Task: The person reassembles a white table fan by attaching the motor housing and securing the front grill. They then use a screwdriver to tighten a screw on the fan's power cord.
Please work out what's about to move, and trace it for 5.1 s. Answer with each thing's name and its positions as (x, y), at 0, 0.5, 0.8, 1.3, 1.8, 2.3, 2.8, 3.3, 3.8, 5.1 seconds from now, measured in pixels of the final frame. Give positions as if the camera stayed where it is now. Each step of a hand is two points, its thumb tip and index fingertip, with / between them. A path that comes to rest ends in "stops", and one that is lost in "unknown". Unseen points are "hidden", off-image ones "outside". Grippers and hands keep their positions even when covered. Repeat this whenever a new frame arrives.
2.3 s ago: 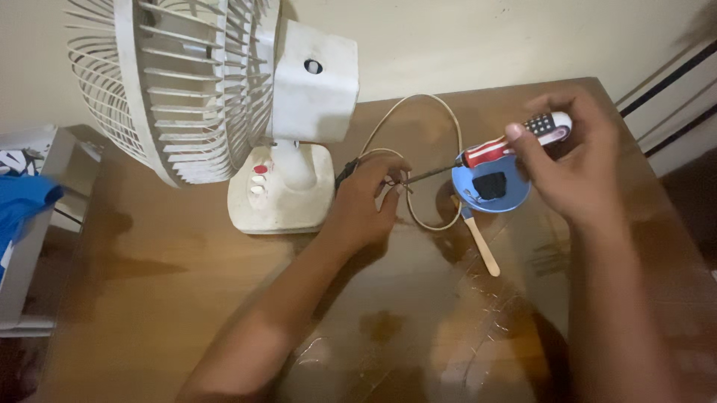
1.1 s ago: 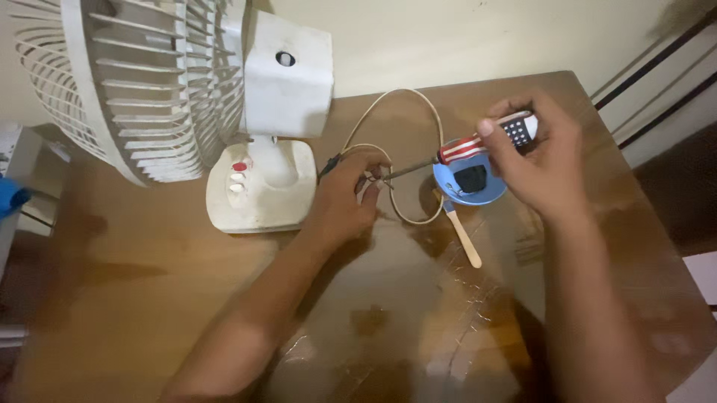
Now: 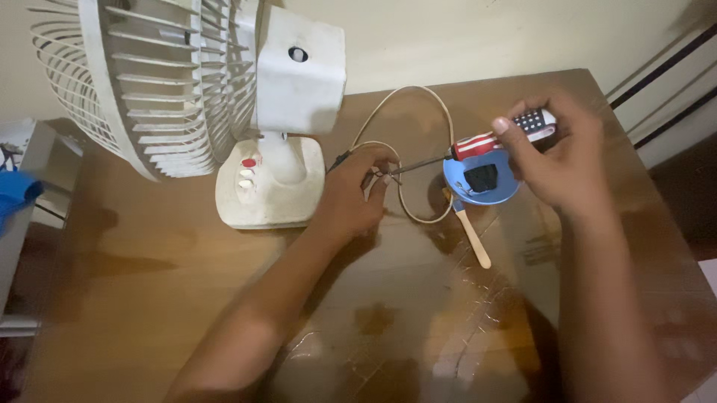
screwdriver with American flag handle: (485, 142) (485, 141) (486, 143) (485, 144) (484, 144) (492, 141) (494, 146) (482, 157) (474, 157) (475, 148)
left hand: (386, 181)/(393, 157) (384, 181)/(392, 157) (384, 182)/(392, 159) (385, 182)/(394, 160) (382, 179)/(390, 156) (396, 180)/(391, 161) (396, 180)/(390, 168) (390, 185)/(389, 178) (387, 184)/(380, 179) (381, 181)/(381, 175)
right hand: (495, 126)/(511, 115) (496, 124)/(509, 113) (497, 122)/(512, 118) (497, 124)/(515, 118) (493, 127)/(512, 126) (504, 127)/(518, 120) (507, 141)/(522, 131) (488, 164)/(496, 143) (479, 163)/(487, 142) (484, 139)/(499, 133)

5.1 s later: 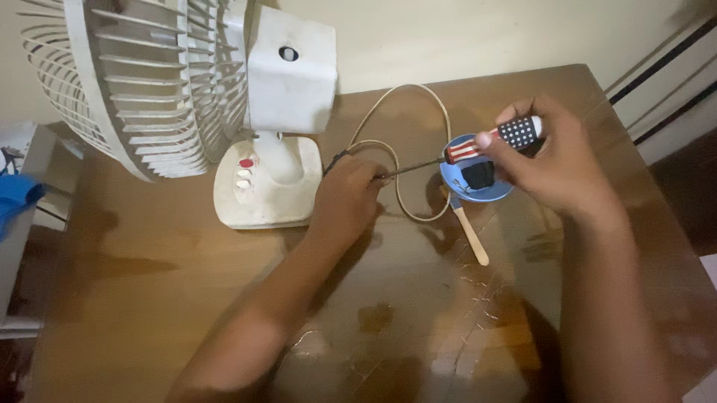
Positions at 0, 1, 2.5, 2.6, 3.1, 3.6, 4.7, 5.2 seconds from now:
screwdriver with American flag handle: (475, 147) (476, 155) (474, 159) (473, 159) (472, 153) (468, 154) (424, 162) (398, 207)
left hand: (382, 180)/(382, 174) (385, 180)/(386, 174) (387, 192)/(386, 180) (385, 196)/(386, 181) (377, 182)/(382, 175) (377, 179)/(378, 174) (389, 163)/(398, 151) (390, 165)/(387, 154)
right hand: (484, 137)/(500, 131) (482, 144)/(499, 135) (481, 165)/(484, 145) (480, 161)/(485, 142) (477, 145)/(490, 136) (471, 140)/(486, 139) (428, 162)/(436, 154) (389, 225)/(401, 201)

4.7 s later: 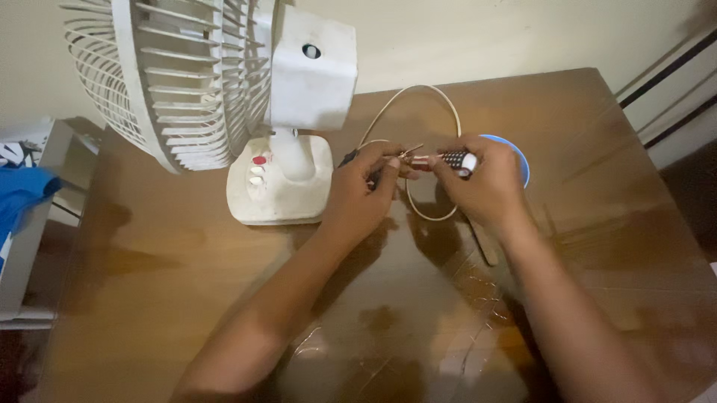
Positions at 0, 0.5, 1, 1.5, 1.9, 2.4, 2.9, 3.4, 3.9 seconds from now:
screwdriver with American flag handle: (431, 162) (405, 206) (409, 219) stops
fan power cord with black plug: (387, 166) (384, 171) (388, 175) (392, 183) (396, 186) (395, 187) (394, 188) (407, 192) (405, 194)
small blue bowl: (500, 163) (500, 163) (500, 163) (500, 163) (495, 177) (487, 191) (492, 191) (486, 192) (486, 192)
left hand: (397, 162)/(405, 151) (397, 165)/(394, 154) (403, 170)/(400, 149) (405, 182)/(402, 160) (410, 182)/(408, 164) (409, 183)/(408, 163) (407, 188)/(405, 164) (408, 199)/(417, 171) (409, 199)/(417, 176)
right hand: (435, 162)/(443, 155) (396, 224)/(407, 201) (403, 208)/(415, 197) (490, 162)/(492, 148) (483, 189)/(474, 176) (479, 205)/(475, 195) (479, 172)/(484, 160) (491, 188)/(480, 185) (492, 199)/(489, 198)

